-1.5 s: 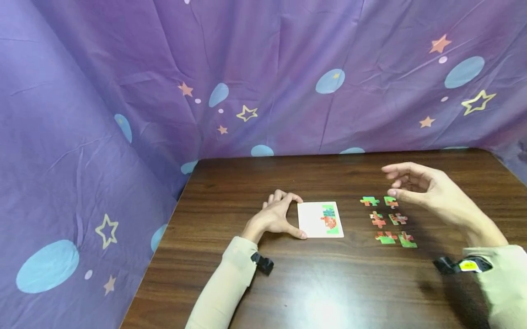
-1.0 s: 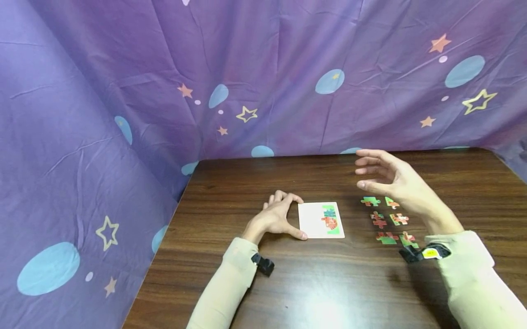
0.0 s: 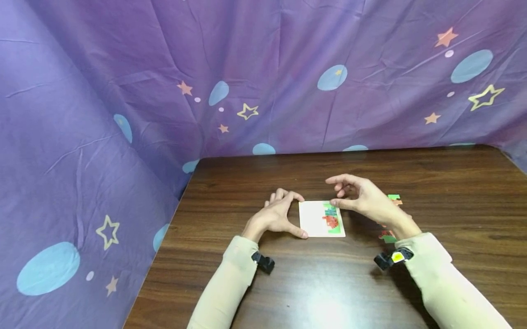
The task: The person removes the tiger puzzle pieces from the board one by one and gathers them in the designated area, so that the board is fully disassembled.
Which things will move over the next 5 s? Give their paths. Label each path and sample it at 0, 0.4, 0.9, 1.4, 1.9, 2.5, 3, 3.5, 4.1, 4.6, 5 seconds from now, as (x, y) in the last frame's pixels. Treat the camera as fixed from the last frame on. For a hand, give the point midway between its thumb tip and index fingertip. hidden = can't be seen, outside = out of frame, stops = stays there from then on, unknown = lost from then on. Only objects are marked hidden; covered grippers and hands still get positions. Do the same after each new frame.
green and blue corner puzzle piece: (329, 208) (329, 208) (330, 210) (330, 210) (331, 209) (331, 208) (331, 209) (329, 209) (329, 207) (334, 197) (358, 185)
right hand: (335, 191) (333, 204) (331, 214) (332, 214) (332, 212) (333, 210) (334, 209) (334, 209) (334, 208) (340, 196) (363, 184)

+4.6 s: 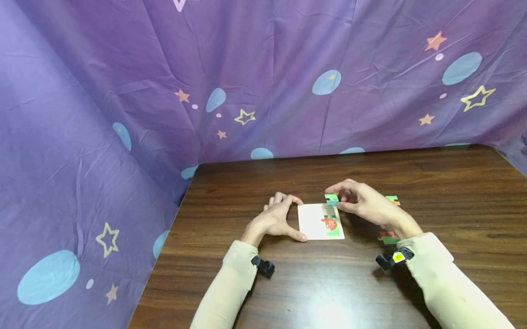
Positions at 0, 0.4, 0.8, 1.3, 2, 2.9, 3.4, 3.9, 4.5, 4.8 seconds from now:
green and blue corner puzzle piece: (332, 199) (355, 187) (365, 188) (355, 193) (351, 201) stops
right hand: (337, 198) (360, 186) (370, 186) (362, 192) (358, 199) (357, 201) (358, 200) (358, 199) (359, 191) (356, 184)

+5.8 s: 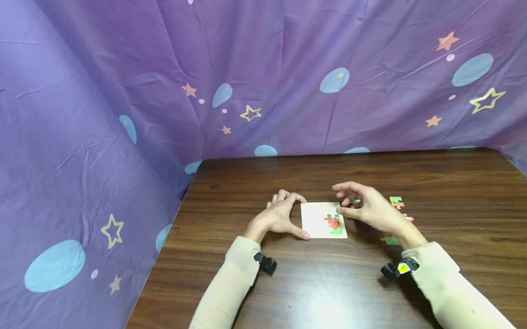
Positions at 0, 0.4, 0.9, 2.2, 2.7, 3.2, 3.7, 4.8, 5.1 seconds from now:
orange edge puzzle piece: (333, 220) (333, 220) (332, 219) (332, 220) (331, 219) (331, 218) (338, 205) (364, 202) (362, 211)
right hand: (340, 199) (335, 210) (335, 217) (337, 219) (337, 218) (337, 217) (343, 202) (373, 199) (370, 206)

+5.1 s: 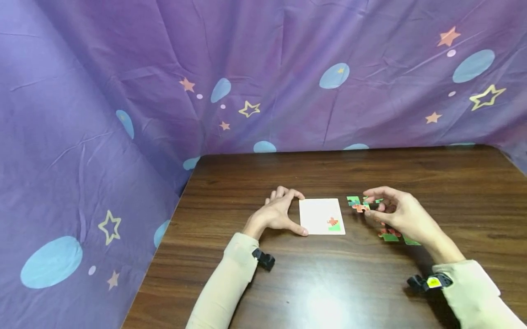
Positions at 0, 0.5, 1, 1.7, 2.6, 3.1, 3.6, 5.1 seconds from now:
orange edge puzzle piece: (361, 207) (357, 214) stops
right hand: (369, 203) (364, 210) (363, 212) (363, 212) (362, 208) (359, 202) (343, 207) (338, 224)

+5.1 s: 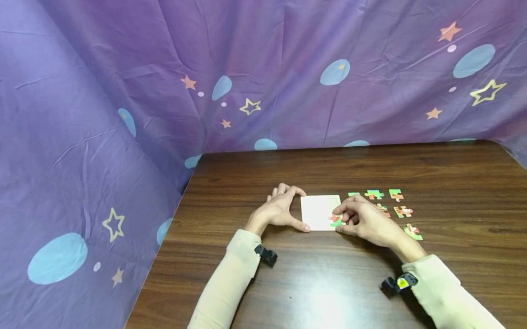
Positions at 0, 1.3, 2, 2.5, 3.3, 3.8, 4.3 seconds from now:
orange and green corner puzzle piece: (336, 221) (336, 221) (340, 214) (370, 199) (364, 229) stops
right hand: (340, 221) (340, 220) (347, 210) (374, 198) (368, 227) stops

